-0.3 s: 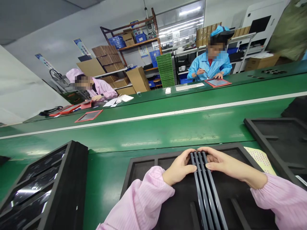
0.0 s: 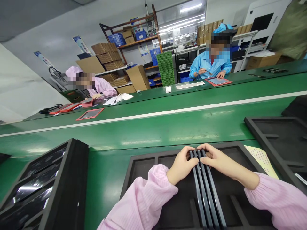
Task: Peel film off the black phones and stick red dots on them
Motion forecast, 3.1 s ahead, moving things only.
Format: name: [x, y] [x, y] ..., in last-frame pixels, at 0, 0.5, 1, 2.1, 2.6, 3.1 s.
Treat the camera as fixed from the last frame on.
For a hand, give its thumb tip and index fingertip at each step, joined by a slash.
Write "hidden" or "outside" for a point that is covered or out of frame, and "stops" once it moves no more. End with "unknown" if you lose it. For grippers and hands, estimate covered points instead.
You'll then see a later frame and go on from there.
stack of black phones: [206, 188] [207, 190] [208, 187] [200, 198] [199, 187] [184, 180]
left hand: [197, 162]/[196, 152] [199, 166]/[196, 152] [204, 174]/[197, 147] [196, 205]/[201, 183] [198, 208]/[199, 188] [182, 175]/[184, 169]
right hand: [199, 160]/[196, 152] [198, 163]/[196, 152] [204, 170]/[196, 149] [198, 165]/[197, 143] [194, 164]/[188, 171] unknown

